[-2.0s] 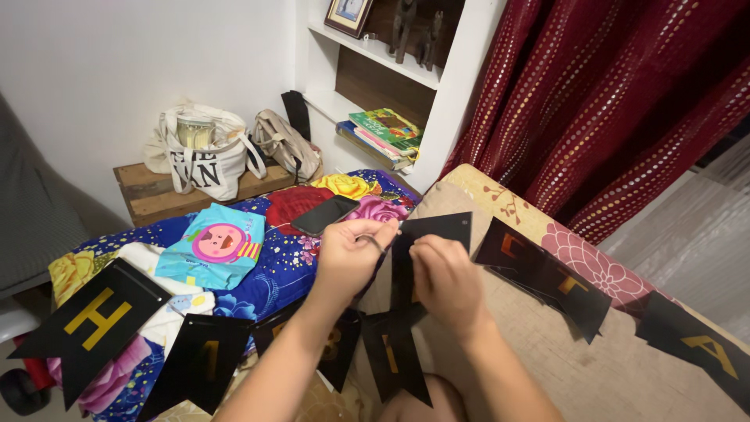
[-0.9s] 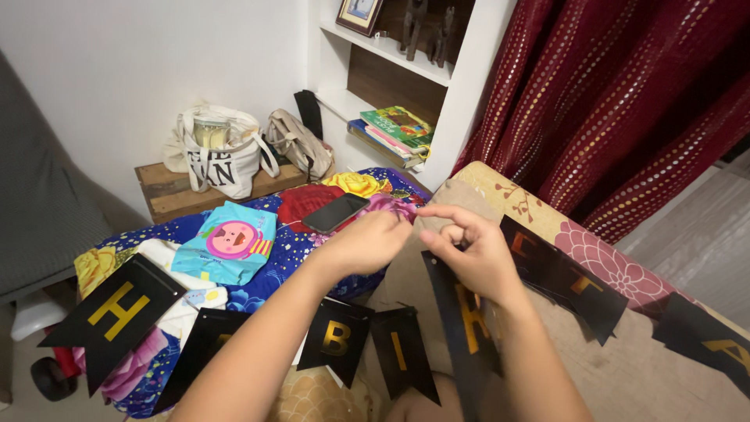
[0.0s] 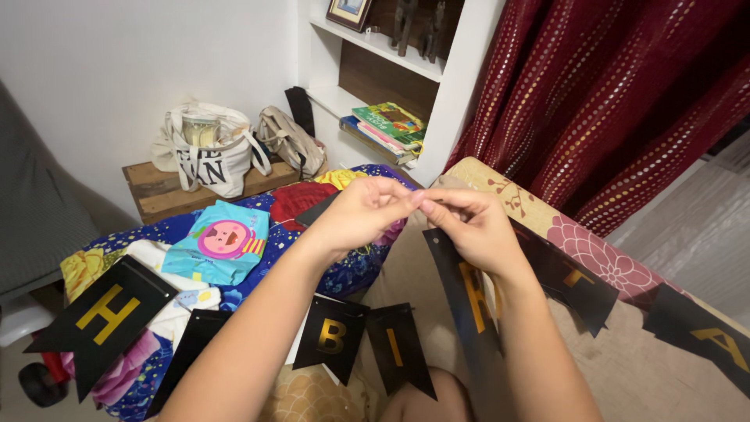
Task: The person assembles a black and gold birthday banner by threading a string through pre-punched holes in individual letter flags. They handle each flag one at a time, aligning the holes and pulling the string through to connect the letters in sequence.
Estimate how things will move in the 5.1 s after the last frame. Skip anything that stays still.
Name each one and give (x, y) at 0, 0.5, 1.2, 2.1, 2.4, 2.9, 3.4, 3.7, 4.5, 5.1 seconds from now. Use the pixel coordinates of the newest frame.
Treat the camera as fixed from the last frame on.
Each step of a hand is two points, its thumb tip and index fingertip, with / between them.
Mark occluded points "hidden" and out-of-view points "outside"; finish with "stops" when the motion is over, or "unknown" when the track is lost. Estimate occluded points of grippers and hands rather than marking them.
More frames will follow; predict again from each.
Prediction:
black flag with gold letter R: (471, 302) (447, 268) (438, 263) (437, 273) (432, 274) (443, 259) (438, 260) (442, 255) (429, 239) (404, 251)
thin black string: (417, 204) (412, 205) (402, 212) (407, 209) (408, 210) (412, 205) (416, 205) (425, 202) (430, 199) (456, 222)
left hand: (416, 200)/(415, 212) (407, 203)/(412, 209) (411, 212)/(419, 216) (406, 215)/(409, 222) (411, 226)/(414, 226) (406, 214)/(404, 224) (413, 205)/(413, 211) (423, 203)/(427, 211) (422, 194)/(428, 198) (371, 210)/(370, 208)
right hand: (427, 204)/(417, 199) (449, 170)/(463, 143) (434, 170)/(450, 144) (432, 180)/(448, 151) (428, 184)/(444, 152) (426, 177)/(440, 151) (435, 169)/(452, 147) (448, 166)/(466, 143) (430, 209)/(439, 198) (514, 226)/(508, 226)

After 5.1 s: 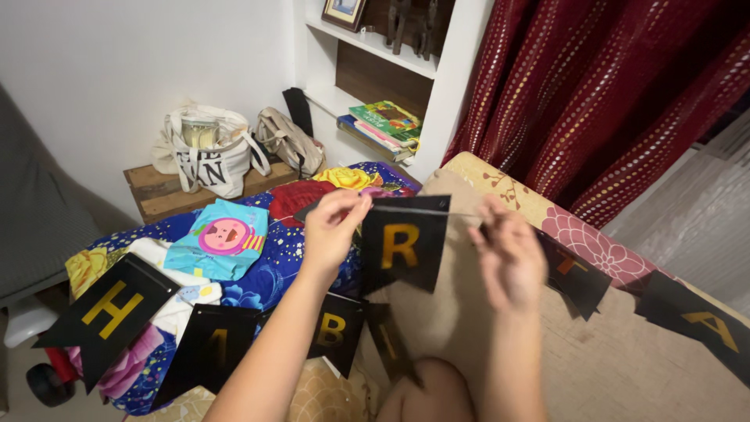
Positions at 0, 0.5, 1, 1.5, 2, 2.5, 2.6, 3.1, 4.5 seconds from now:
black flag with gold letter R: (401, 244) (392, 281) (391, 300) (391, 327) (420, 326) (435, 320) (439, 302) (438, 307) (421, 323)
thin black string: (451, 215) (400, 276) (363, 286) (398, 278) (455, 286) (478, 283) (485, 290) (469, 275) (463, 268)
left hand: (367, 204)/(366, 202) (353, 254)/(357, 249) (349, 272)/(353, 267) (406, 277)/(406, 270) (441, 272)/(438, 264) (454, 263)/(450, 259) (448, 263)/(447, 261) (446, 268)/(446, 261) (438, 273)/(434, 263)
right hand: (509, 218)/(503, 218) (465, 265)/(466, 254) (424, 279)/(423, 278) (418, 289)/(415, 286) (463, 291)/(461, 288) (479, 285)/(474, 281) (486, 282)/(480, 279) (472, 279)/(464, 279) (468, 278)/(453, 271)

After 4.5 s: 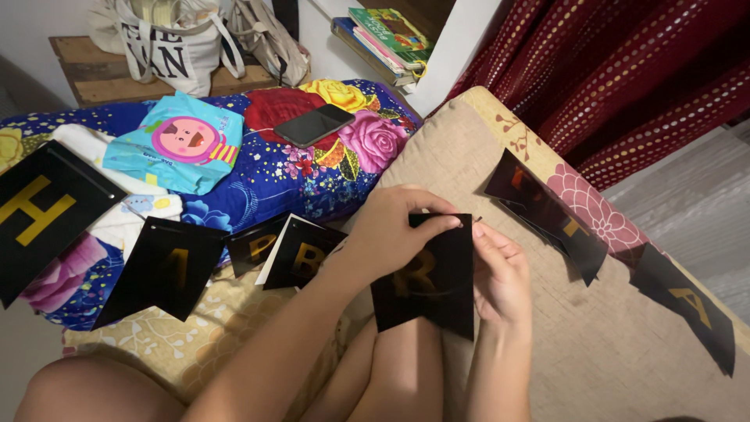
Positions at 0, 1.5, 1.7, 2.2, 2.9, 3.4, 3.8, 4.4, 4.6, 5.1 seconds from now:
black flag with gold letter R: (422, 274) (427, 238) (429, 237) (417, 245) (425, 237) (430, 234) (430, 236) (429, 241) (429, 241) (416, 257)
thin black string: (476, 220) (452, 230) (451, 231) (445, 235) (448, 225) (447, 230) (451, 228) (451, 219) (454, 216) (457, 224)
left hand: (454, 223)/(450, 211) (438, 227)/(442, 226) (437, 226)/(441, 227) (438, 211)/(437, 200) (442, 213)/(438, 207) (443, 217)/(437, 215) (442, 219)/(436, 218) (436, 225)/(435, 225) stops
right hand: (480, 231)/(464, 222) (448, 241)/(441, 233) (447, 244)/(440, 231) (447, 244)/(445, 233) (455, 237)/(443, 243) (460, 236)/(446, 241) (463, 234)/(451, 235) (452, 234)/(455, 232) (450, 232)/(456, 231) (465, 235)/(462, 234)

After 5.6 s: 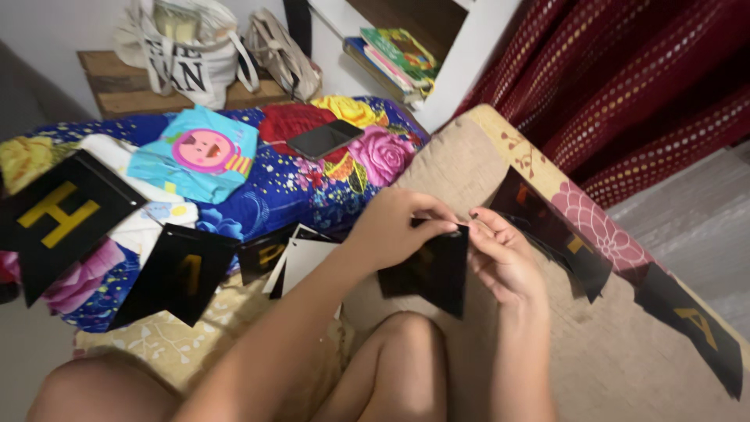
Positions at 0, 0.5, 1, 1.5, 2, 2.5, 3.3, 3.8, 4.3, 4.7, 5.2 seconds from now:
black flag with gold letter R: (427, 265) (465, 287) (448, 288) (508, 279) (508, 279) (508, 279) (508, 279) (508, 279) hidden hidden hidden
black flag with gold letter T: (575, 247) (575, 247) (575, 247) (575, 247) (565, 256) (609, 275) (615, 276) (592, 297) (578, 222) (582, 204) (564, 219)
thin black string: (466, 223) (573, 191) (560, 208) (664, 161) (518, 248) (537, 180) (536, 221) (535, 254) (551, 166) (548, 171) (543, 182)
left hand: (452, 227)/(452, 220) (478, 226)/(480, 220) (454, 245)/(455, 237) (656, 178)/(646, 189) (628, 190)/(630, 208) (572, 182)/(575, 195) (550, 231)/(540, 230) (551, 262)/(551, 259) (554, 176)/(554, 173) (552, 177)/(558, 171) (542, 188)/(547, 180)
right hand: (476, 229)/(475, 212) (730, 98)/(744, 84) (706, 117)/(708, 108) (712, 124)/(709, 107) (559, 265)/(574, 233) (627, 235)/(611, 233) (630, 250)/(603, 235) (591, 269)/(592, 252) (578, 175)/(574, 169) (580, 168)/(576, 161) (563, 181)/(560, 177)

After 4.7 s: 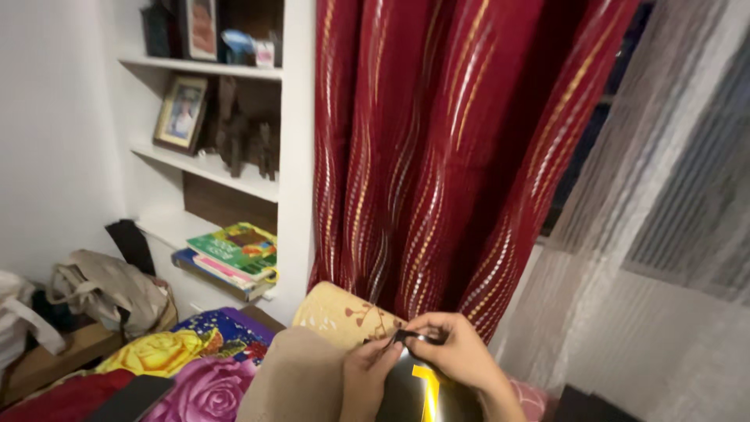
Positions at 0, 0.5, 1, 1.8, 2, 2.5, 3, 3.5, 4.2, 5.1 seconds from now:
black flag with gold letter T: (427, 393) (421, 414) (416, 414) (418, 419) (418, 418) outside outside outside outside outside
thin black string: (391, 342) (395, 353) (392, 355) (396, 357) (395, 356) (401, 367) (402, 365) (405, 376) (375, 375) outside
left hand: (398, 348)/(402, 337) (397, 362)/(399, 349) (395, 362)/(397, 348) (397, 366)/(400, 353) (399, 365)/(401, 357) (390, 365)/(401, 368) (397, 367)/(407, 365) (406, 372)/(414, 368) (390, 355)/(394, 360) (386, 412)/outside
right hand: (408, 343)/(403, 336) (405, 356)/(401, 352) (404, 352)/(397, 356) (409, 359)/(401, 355) (407, 360)/(401, 353) (409, 367)/(407, 358) (409, 369)/(406, 366) (412, 373)/(411, 372) (403, 373)/(399, 362) (414, 408)/(404, 389)

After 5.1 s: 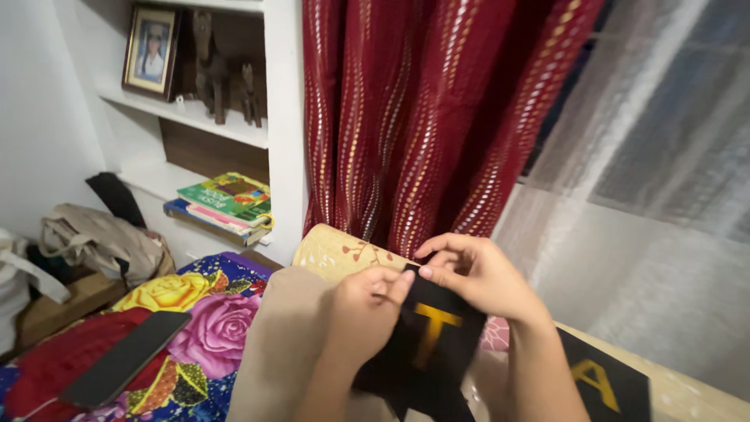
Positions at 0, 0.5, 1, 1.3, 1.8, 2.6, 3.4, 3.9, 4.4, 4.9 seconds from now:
black flag with gold letter T: (429, 340) (418, 353) (419, 390) (416, 377) (426, 380) (416, 380) (434, 397) (419, 376) (460, 331) (450, 341)
thin black string: (384, 298) (336, 346) (395, 341) (395, 344) (399, 348) (388, 341) (392, 329) (378, 304) (378, 277) (361, 283)
left hand: (405, 278)/(404, 288) (366, 297)/(336, 313) (430, 327)/(427, 307) (425, 324)/(427, 310) (431, 333)/(427, 311) (423, 336)/(417, 314) (433, 338)/(429, 326) (422, 312)/(416, 302) (365, 260)/(369, 296) (357, 288)/(381, 293)
right hand: (430, 275)/(422, 261) (481, 295)/(467, 284) (447, 317)/(433, 303) (446, 308)/(435, 295) (449, 309)/(437, 303) (444, 328)/(431, 308) (460, 314)/(450, 303) (446, 327)/(439, 272) (500, 284)/(489, 259) (490, 293)/(483, 261)

